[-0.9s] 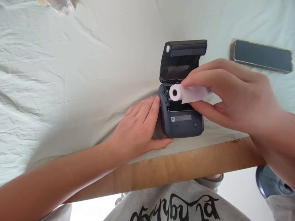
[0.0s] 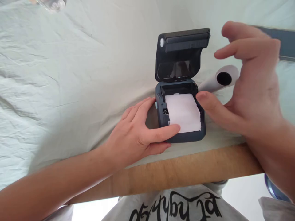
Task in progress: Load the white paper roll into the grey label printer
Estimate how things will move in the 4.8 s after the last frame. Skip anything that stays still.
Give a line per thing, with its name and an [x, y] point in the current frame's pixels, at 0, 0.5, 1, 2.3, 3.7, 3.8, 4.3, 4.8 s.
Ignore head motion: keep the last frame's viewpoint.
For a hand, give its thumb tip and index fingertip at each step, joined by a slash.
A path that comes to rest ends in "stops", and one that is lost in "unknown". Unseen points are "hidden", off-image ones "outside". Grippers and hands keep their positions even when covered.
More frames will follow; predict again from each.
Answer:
white paper roll: [183, 112] [184, 122] [185, 123] [183, 123] [182, 122] [181, 121] [177, 118] [181, 121]
left hand: [165, 141]/[175, 127] [165, 142]/[176, 128] [167, 138]/[172, 113] [166, 139]/[163, 101] [173, 142]/[169, 92] [169, 141]/[169, 94] [147, 116]/[149, 95] [102, 81]/[137, 80]
right hand: [197, 93]/[197, 61] [208, 102]/[233, 124] [177, 105]/[217, 127] [182, 102]/[207, 119] [177, 114]/[197, 119] [175, 115]/[197, 119] [171, 109]/[201, 118] [177, 110]/[201, 119]

